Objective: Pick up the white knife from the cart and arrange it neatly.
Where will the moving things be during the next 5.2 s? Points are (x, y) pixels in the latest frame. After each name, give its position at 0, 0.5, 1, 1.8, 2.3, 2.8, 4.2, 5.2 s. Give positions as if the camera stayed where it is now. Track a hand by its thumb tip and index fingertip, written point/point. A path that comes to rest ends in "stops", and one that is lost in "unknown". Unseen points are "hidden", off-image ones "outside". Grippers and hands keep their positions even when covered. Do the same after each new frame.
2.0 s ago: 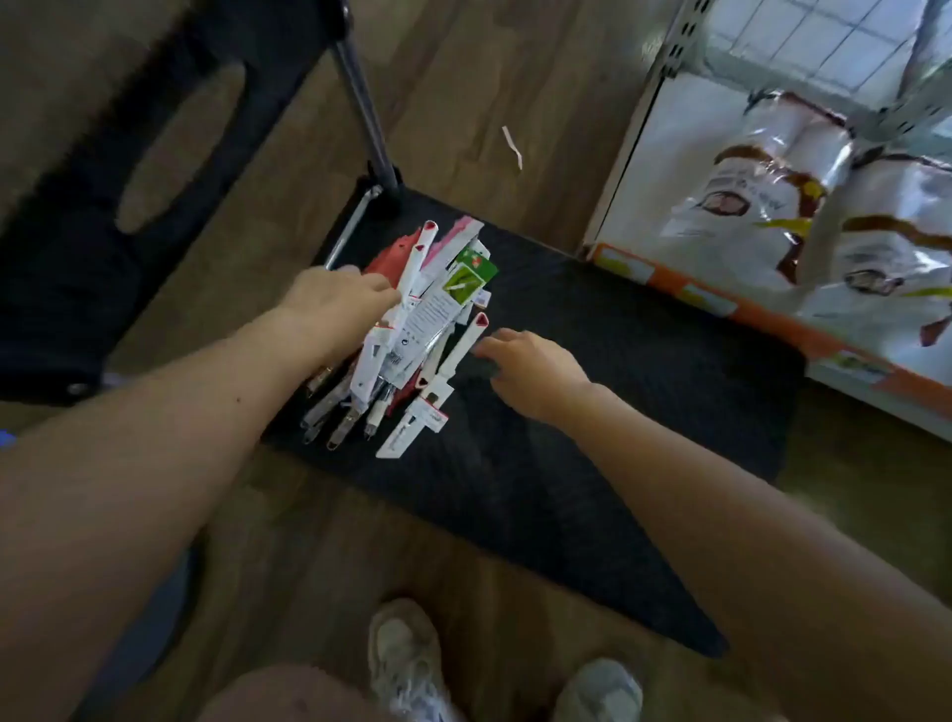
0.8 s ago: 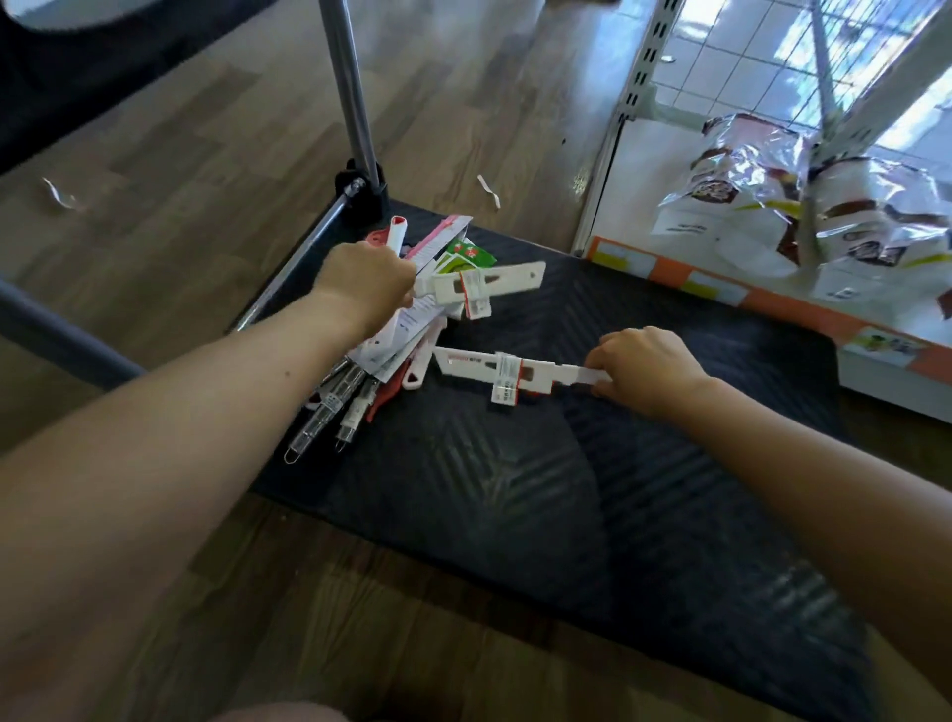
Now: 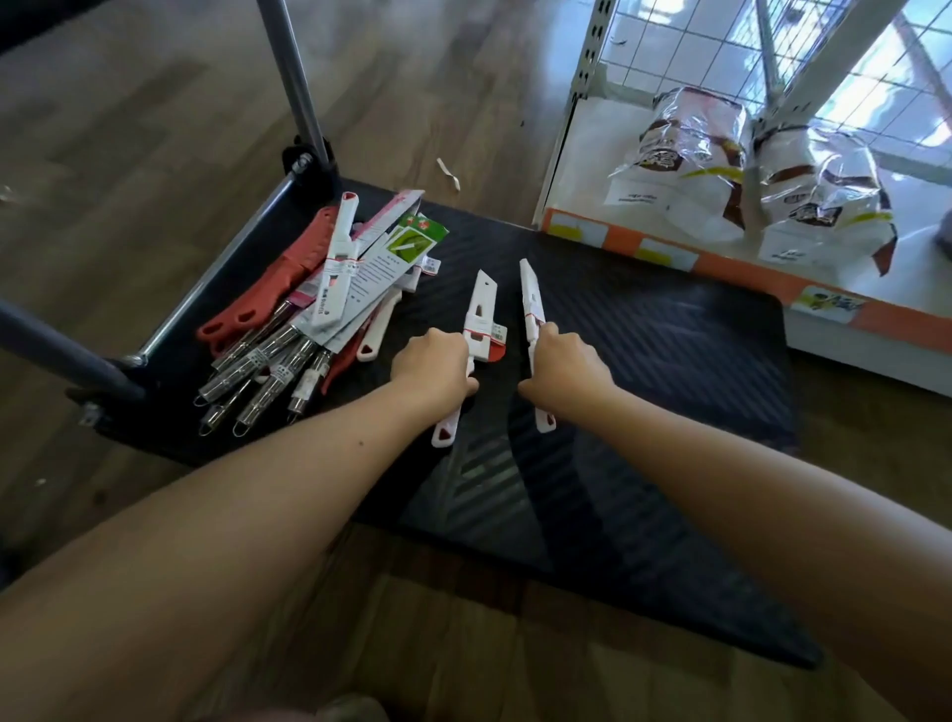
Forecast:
white sheathed knife: (535, 339) (505, 348) (496, 358) (492, 373) stops
white sheathed knife: (338, 260) (338, 260) (338, 260) (338, 260) (338, 260) (340, 273) (495, 343) (499, 357)
steel knife in green and white sleeve: (345, 313) (345, 313) (345, 313) (345, 313) (345, 313) (343, 314) (593, 381) (560, 406)
left hand: (473, 376)/(450, 366) (470, 369)/(442, 369) (470, 368)/(442, 365) (334, 280)/(324, 266) (319, 250)/(372, 221) (307, 277)/(357, 257) (513, 323)/(485, 341) (499, 317)/(465, 320)
right hand: (522, 381)/(543, 344) (476, 384)/(499, 365) (467, 400)/(482, 386) (448, 318)/(450, 314) (412, 281)/(393, 248) (383, 266)/(395, 269) (618, 307)/(623, 305) (555, 306)/(554, 303)

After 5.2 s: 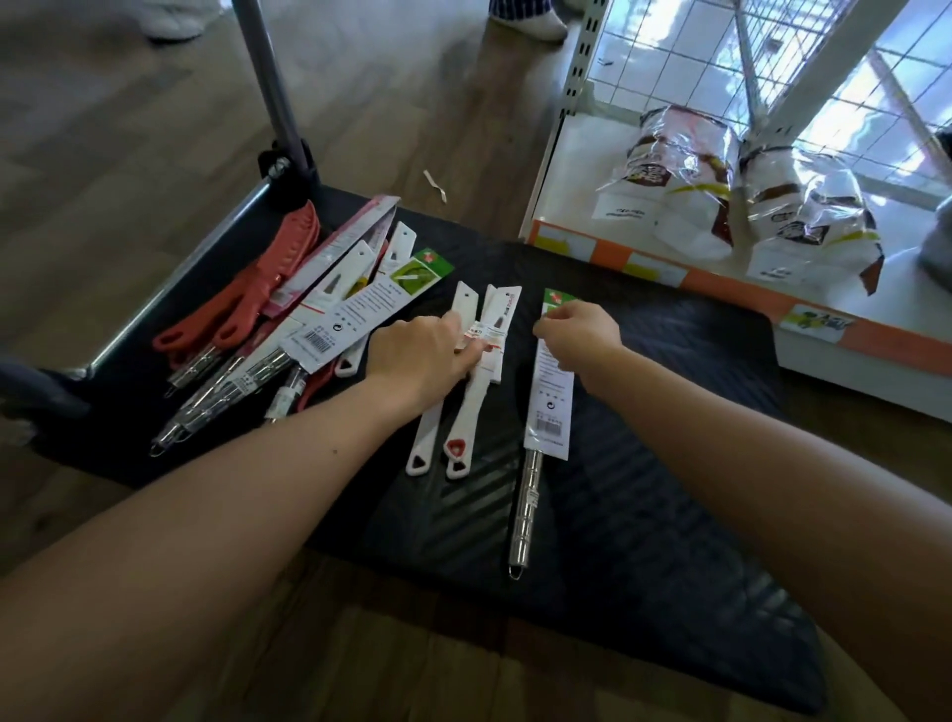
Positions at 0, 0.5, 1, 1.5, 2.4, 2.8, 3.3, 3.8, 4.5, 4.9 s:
steel knife in green and white sleeve: (315, 342) (315, 342) (319, 336) (414, 333) (527, 410) stops
red sheathed knife: (269, 278) (269, 278) (267, 261) (349, 274) (541, 340) (636, 403) (638, 423) stops
left hand: (483, 330)/(447, 333) (304, 274)/(298, 273) (283, 275)/(271, 260) (357, 282)/(355, 270) (546, 350)/(543, 333) (645, 412)/(640, 393) (647, 398)/(629, 373) (448, 350)/(435, 332) (291, 338)/(270, 311) (294, 327)/(275, 328)
right hand: (541, 320)/(540, 316) (405, 303)/(406, 313) (372, 306)/(370, 319) (453, 282)/(449, 286) (621, 347)/(615, 354) (708, 379)/(699, 383) (700, 370)/(689, 372) (498, 321)/(489, 325) (318, 322)/(342, 354) (354, 336)/(361, 349)

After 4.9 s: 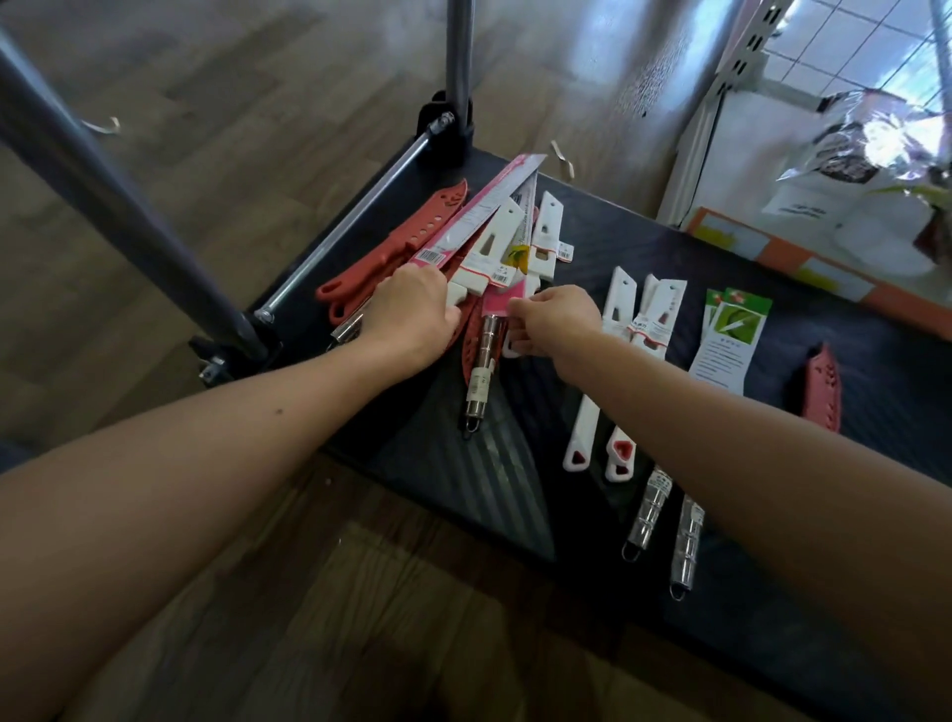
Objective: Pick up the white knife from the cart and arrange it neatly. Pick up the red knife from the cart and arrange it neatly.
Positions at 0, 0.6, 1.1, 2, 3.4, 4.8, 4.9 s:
white sheathed knife: (466, 283) (589, 331) (624, 350) (617, 353) stops
red sheathed knife: hidden (464, 279) (464, 279) (464, 279) (464, 279) (467, 295) (472, 303)
steel knife in pink sleeve: (501, 298) (666, 315) (752, 367) (935, 463) outside stops
left hand: (456, 295)/(433, 294) (581, 350)/(559, 371) (633, 348)/(594, 337) (833, 392)/(793, 365) (684, 357)/(666, 334) (446, 237)/(470, 251) (453, 241)/(496, 245)
right hand: (509, 313)/(510, 327) (678, 329)/(680, 341) (755, 372)/(765, 387) (940, 465)/(927, 479) (744, 375)/(737, 376) (535, 260)/(502, 235) (545, 265)/(514, 240)

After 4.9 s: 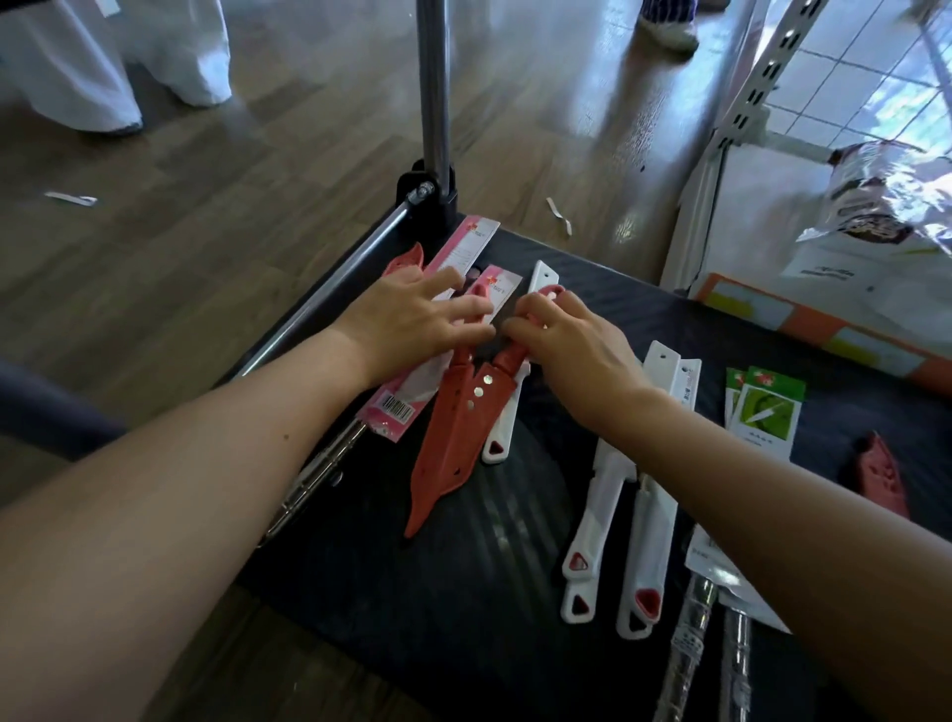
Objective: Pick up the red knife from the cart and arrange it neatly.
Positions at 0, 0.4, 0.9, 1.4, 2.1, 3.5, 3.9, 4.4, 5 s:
white sheathed knife: (519, 365) (519, 365) (519, 365) (519, 365) (519, 365) (519, 365) (529, 361) (564, 377) (571, 420)
red sheathed knife: (454, 390) (557, 408) (732, 428) (849, 520) (832, 546) (830, 534) stops
red sheathed knife: (494, 380) (634, 395) (901, 431) outside (921, 577) stops
steel knife in pink sleeve: (396, 405) (396, 405) (396, 405) (396, 405) (396, 405) (396, 405) (421, 415) (472, 417) (514, 415)
left hand: (430, 322)/(479, 326) (468, 362)/(524, 347) (705, 434)/(687, 404) (896, 560)/(846, 563) (891, 555)/(840, 534) (404, 435)/(387, 375) (424, 436)/(377, 399) (489, 434)/(451, 433) (526, 433)/(483, 414)
right hand: (535, 348)/(499, 319) (671, 403)/(654, 362) (867, 458)/(894, 481) (932, 573)/outside (930, 570)/(938, 567) (505, 410)/(549, 446) (510, 425)/(540, 455) (538, 443)/(555, 475) (546, 500)/(570, 513)

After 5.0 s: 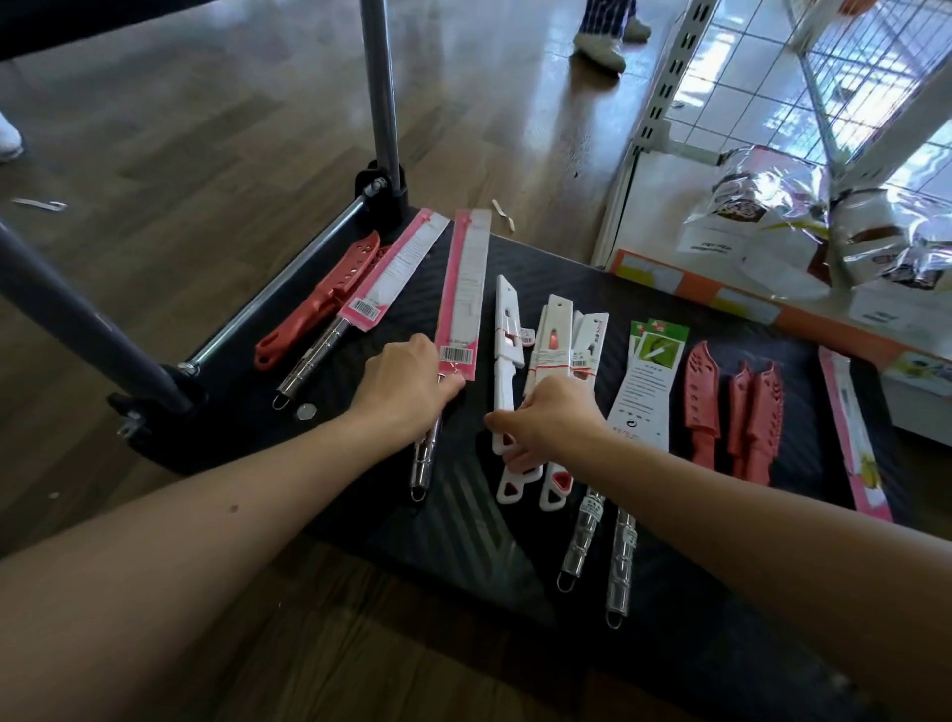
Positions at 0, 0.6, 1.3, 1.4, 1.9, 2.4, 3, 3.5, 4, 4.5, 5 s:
red sheathed knife: (320, 299) (320, 299) (320, 299) (320, 299) (320, 299) (320, 299) (320, 299) (320, 299) (333, 310) (352, 312) (362, 312)
steel knife in pink sleeve: (457, 353) (545, 350) (785, 421) (812, 430) (844, 469) (827, 459) stops
steel knife in pink sleeve: (366, 307) (366, 307) (366, 307) (366, 307) (366, 307) (366, 307) (366, 307) (366, 307) (367, 307) (397, 317) (418, 318)
left hand: (466, 365)/(432, 356) (561, 363)/(531, 352) (817, 441)/(769, 434) (843, 449)/(793, 440) (874, 485)/(825, 444) (753, 412)/(719, 383) (429, 348)/(409, 294) (324, 329)/(292, 282) (303, 326)/(295, 329) (340, 322)/(329, 327) (352, 321)/(353, 325)
right hand: (484, 418)/(505, 430) (619, 390)/(633, 415) (844, 453)/(873, 473) (877, 462)/(914, 477) (864, 461)/(887, 467) (776, 421)/(785, 424) (485, 359)/(489, 319) (363, 351)/(359, 311) (315, 318)/(348, 339) (361, 332)/(371, 343) (382, 338)/(393, 347)

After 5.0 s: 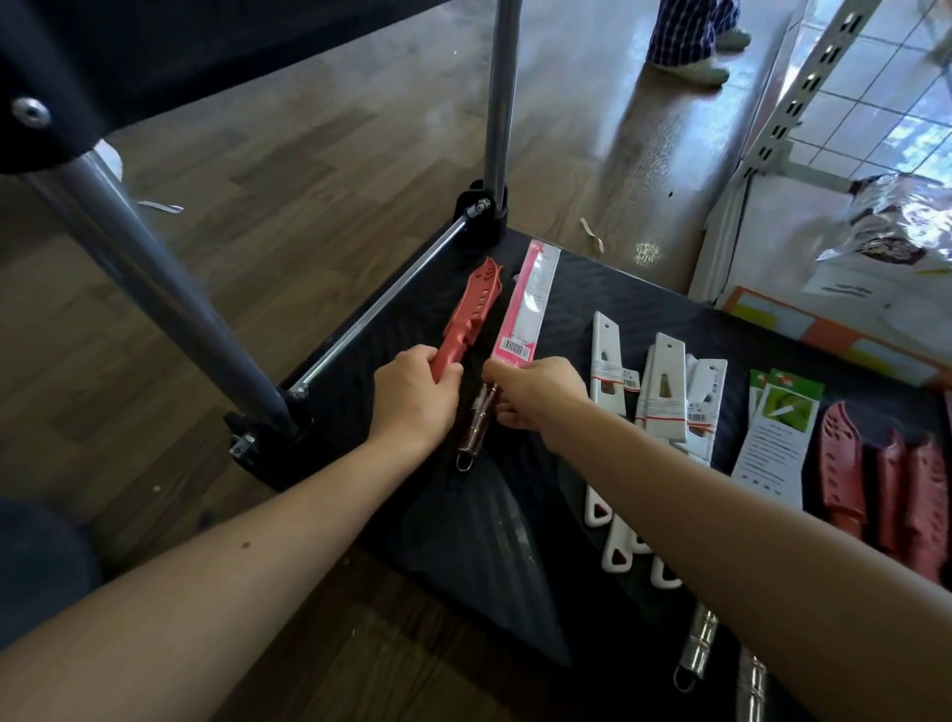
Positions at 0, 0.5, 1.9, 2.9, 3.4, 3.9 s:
red sheathed knife: (457, 338) (549, 332) outside outside outside outside
steel knife in pink sleeve: (513, 348) (617, 361) outside outside stops
left hand: (455, 352)/(452, 354) (542, 372)/(525, 351) (950, 557)/(917, 491) outside (948, 558)/(876, 463) (925, 529)/(884, 451)
right hand: (481, 371)/(489, 379) (596, 394)/(599, 417) outside outside outside (933, 575)/(928, 506)

